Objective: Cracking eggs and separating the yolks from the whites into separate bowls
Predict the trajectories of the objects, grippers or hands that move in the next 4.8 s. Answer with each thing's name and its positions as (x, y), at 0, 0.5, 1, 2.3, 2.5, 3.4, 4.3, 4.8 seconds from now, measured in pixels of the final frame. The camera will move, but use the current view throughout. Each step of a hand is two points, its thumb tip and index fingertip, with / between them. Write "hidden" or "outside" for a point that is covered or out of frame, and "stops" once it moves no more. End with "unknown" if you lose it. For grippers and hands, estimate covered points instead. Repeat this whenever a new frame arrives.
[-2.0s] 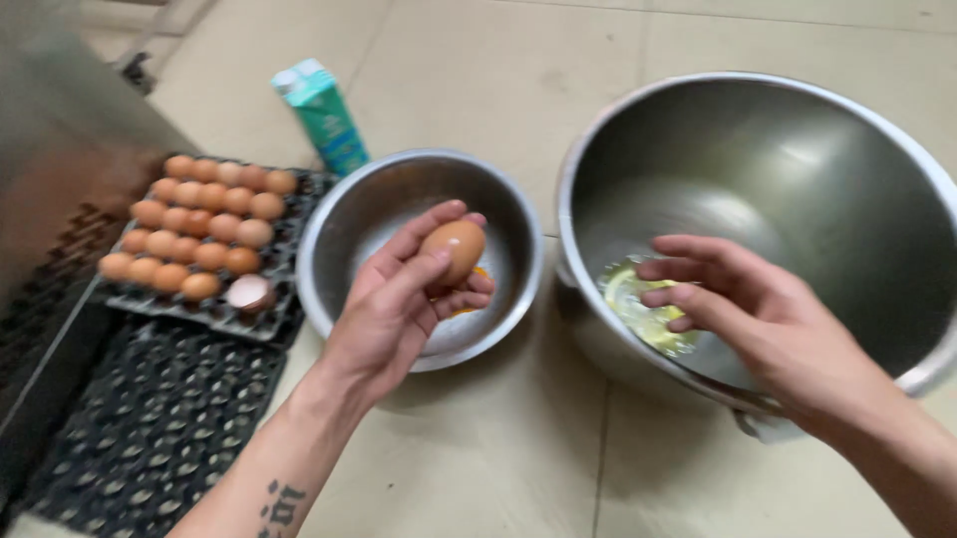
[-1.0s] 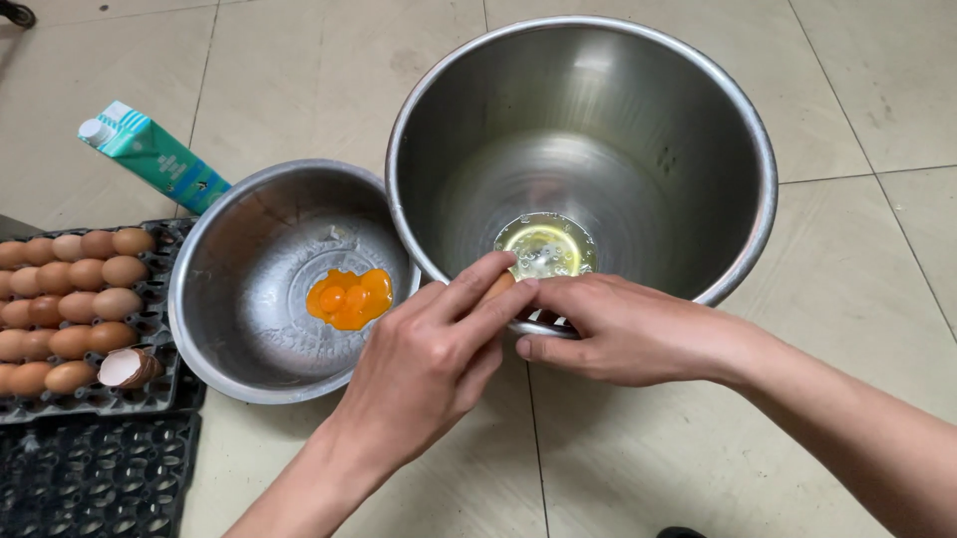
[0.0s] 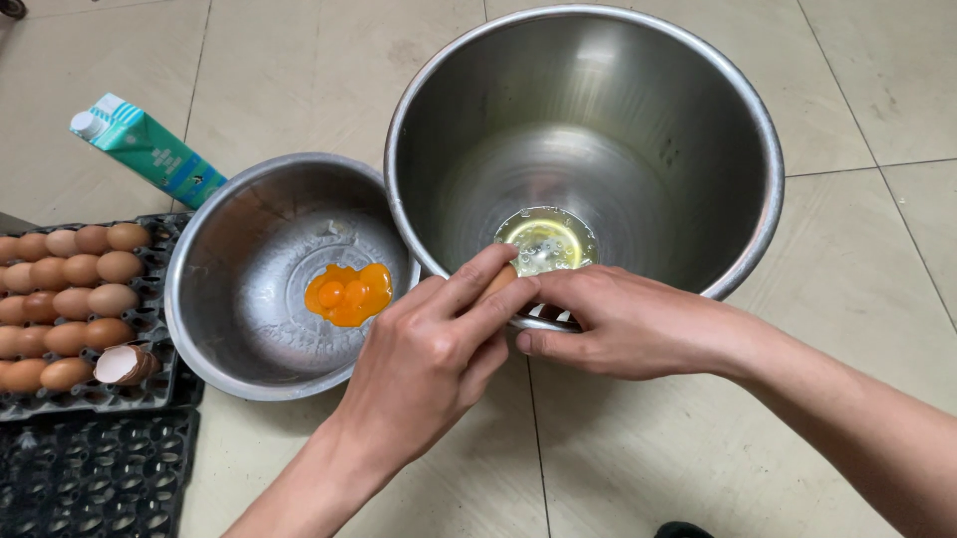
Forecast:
brown egg: (498, 284) (499, 285) (497, 287) (529, 216) (529, 220) (528, 218) (533, 214) (536, 202)
left hand: (500, 331)/(535, 284) (499, 333)/(535, 285) (491, 342)/(541, 281) (524, 233)/(551, 192) (532, 237)/(556, 194) (534, 229)/(540, 191) (532, 232)/(542, 196) (540, 219)/(538, 187)
right hand: (516, 343)/(506, 327) (518, 341)/(509, 328) (521, 342)/(509, 326) (529, 241)/(525, 199) (536, 247)/(526, 210) (534, 239)/(529, 209) (539, 230)/(536, 208) (551, 215)/(542, 188)

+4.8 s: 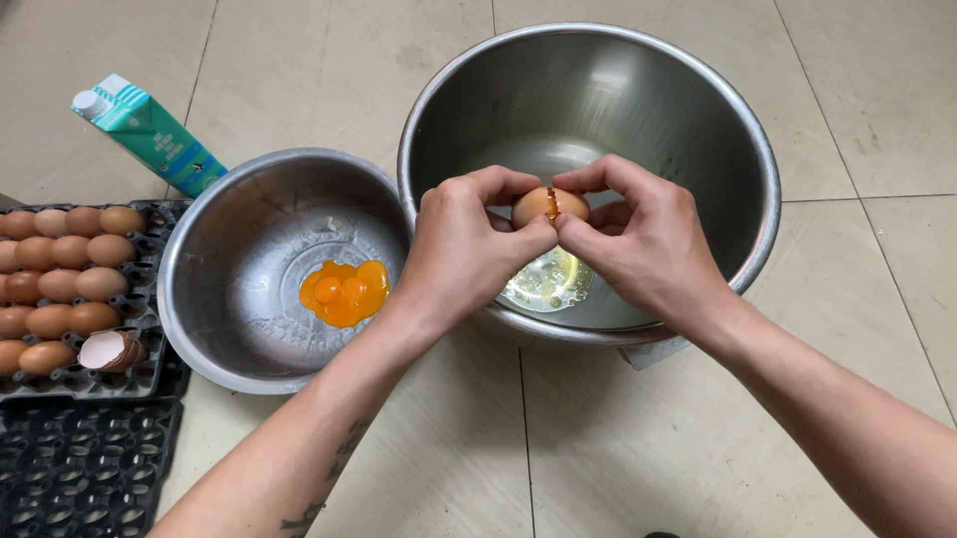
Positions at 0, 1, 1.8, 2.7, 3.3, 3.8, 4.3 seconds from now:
brown egg: (549, 209) (539, 185) (544, 194) (539, 198) (539, 194) (528, 202) (532, 191)
left hand: (552, 226)/(551, 195) (524, 187)/(521, 150) (518, 216)/(534, 165) (528, 215)/(544, 162) (512, 205)/(529, 156) (523, 213)/(531, 173) (511, 204)/(520, 157)
right hand: (562, 223)/(554, 197) (559, 224)/(556, 164) (562, 219)/(557, 159) (550, 229)/(558, 176) (564, 226)/(552, 169) (572, 197)/(565, 136) (557, 222)/(548, 166)

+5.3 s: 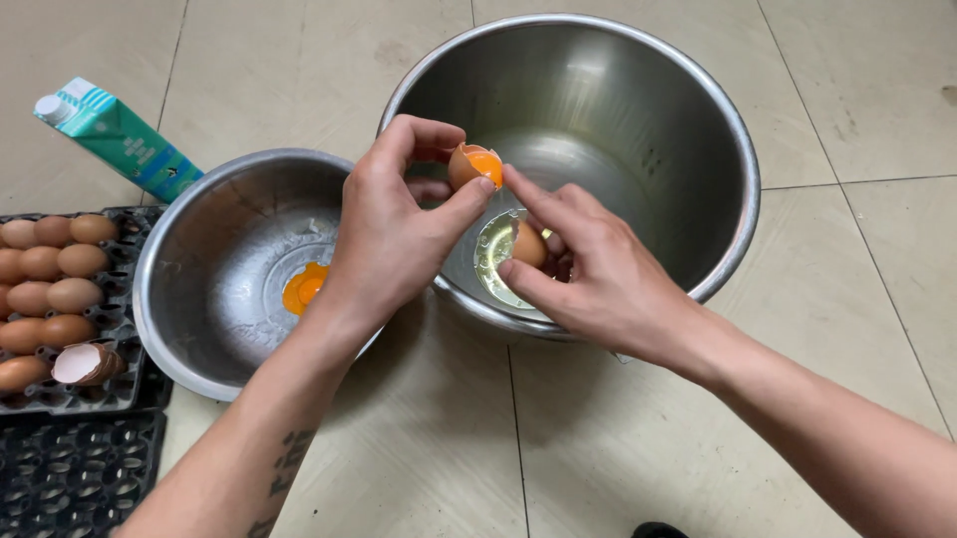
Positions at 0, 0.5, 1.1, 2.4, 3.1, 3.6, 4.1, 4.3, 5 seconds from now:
brown egg: (476, 169) (469, 166) (401, 157) (220, 208) (496, 208) (6, 312) (75, 364) (78, 355) (78, 355)
left hand: (484, 179)/(464, 146) (478, 178)/(456, 148) (398, 176)/(388, 124) (228, 224)/(209, 183) (498, 235)/(493, 178) (44, 312)/(13, 288) (99, 368)/(79, 343) (34, 331)/(41, 331) (94, 290)/(54, 288)
right hand: (508, 268)/(497, 165) (524, 238)/(523, 159) (536, 215)/(535, 156) (544, 233)/(530, 182) (532, 249)/(511, 156) (443, 291)/(410, 203) (426, 292)/(394, 224) (419, 300)/(387, 229) (411, 303)/(380, 237)

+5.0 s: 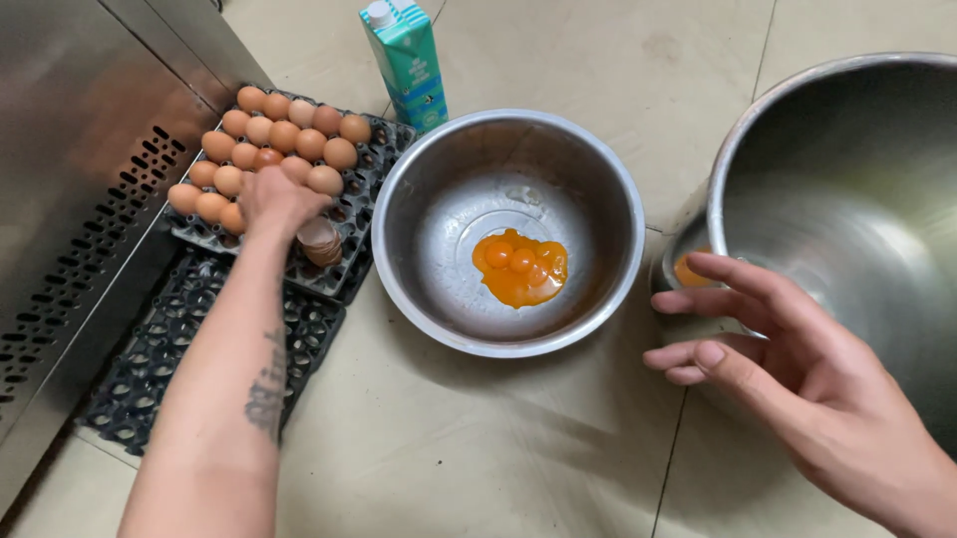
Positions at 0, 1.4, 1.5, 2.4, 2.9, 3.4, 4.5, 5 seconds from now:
brown egg: (304, 208) (840, 385) (844, 387) (837, 388) (845, 391) (859, 384) (947, 322) (907, 322)
left hand: (331, 186)/(304, 173) (790, 427)/(895, 409) (795, 429)/(902, 411) (785, 431)/(897, 410) (799, 433)/(893, 414) (812, 427)/(917, 404) outside (900, 341)/(930, 299)
right hand: (709, 354)/(688, 266) (812, 445)/(764, 401) (808, 444)/(766, 408) (806, 442)/(765, 413) (810, 441)/(768, 417) (814, 445)/(782, 421) (941, 358)/(936, 276) (890, 353)/(891, 287)

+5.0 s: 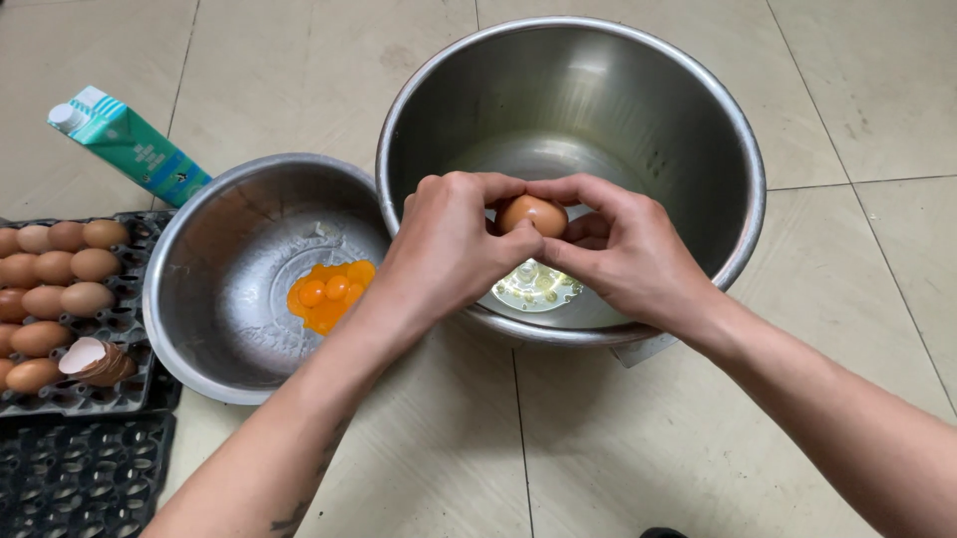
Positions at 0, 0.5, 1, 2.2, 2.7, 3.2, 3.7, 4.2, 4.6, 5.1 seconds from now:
brown egg: (532, 218) (533, 216) (540, 190) (524, 178) (525, 189) (518, 180) (522, 191) (531, 193) (520, 188) (495, 182)
left hand: (526, 235)/(550, 193) (540, 228)/(530, 190) (515, 198)/(515, 176) (499, 172)/(512, 107) (506, 165)/(512, 161) (502, 158)/(519, 156) (517, 172)/(523, 137) (516, 178)/(521, 167) (508, 166)/(522, 165) (494, 156)/(507, 155)
right hand: (526, 246)/(519, 196) (534, 235)/(536, 188) (554, 211)/(550, 153) (540, 232)/(542, 171) (553, 215)/(540, 164) (564, 190)/(555, 148) (537, 226)/(523, 176) (551, 213)/(535, 164) (569, 190)/(553, 145) (532, 250)/(515, 149)

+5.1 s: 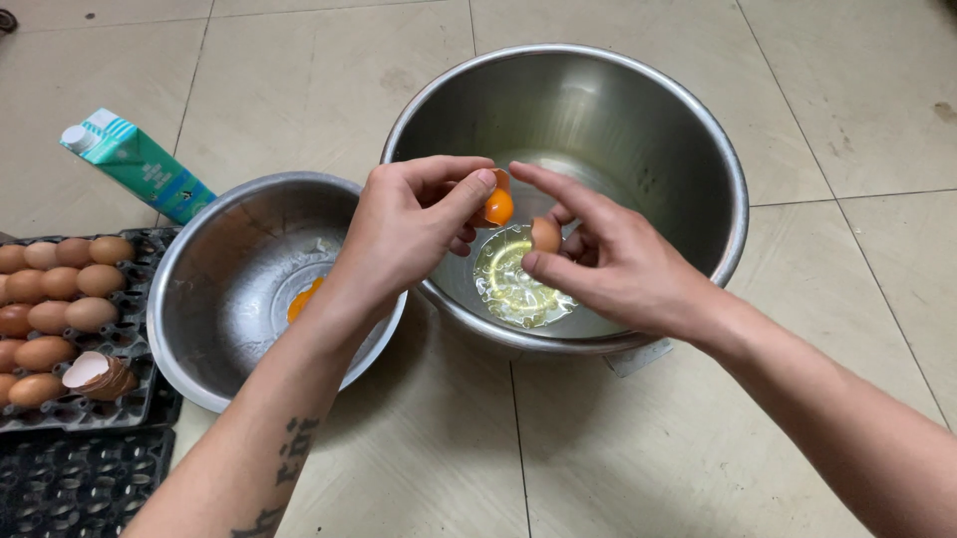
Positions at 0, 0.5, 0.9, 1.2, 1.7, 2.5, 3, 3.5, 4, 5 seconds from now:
brown egg: (492, 199) (477, 187) (474, 188) (473, 192) (315, 185) (256, 211) (494, 217) (493, 280) (512, 270) (500, 210)
left hand: (491, 175)/(503, 174) (471, 161)/(489, 169) (470, 164)/(481, 160) (465, 180)/(473, 168) (290, 179)/(298, 165) (275, 211)/(244, 189) (498, 240)/(473, 176) (491, 302)/(534, 201) (505, 274)/(536, 212) (510, 241)/(492, 169)
right hand: (527, 263)/(510, 167) (525, 292)/(492, 207) (539, 260)/(527, 171) (549, 250)/(539, 218) (565, 252)/(547, 204) (542, 259)/(540, 191) (519, 265)/(522, 207) (548, 231)/(527, 188) (567, 215)/(529, 179) (518, 254)/(511, 191)

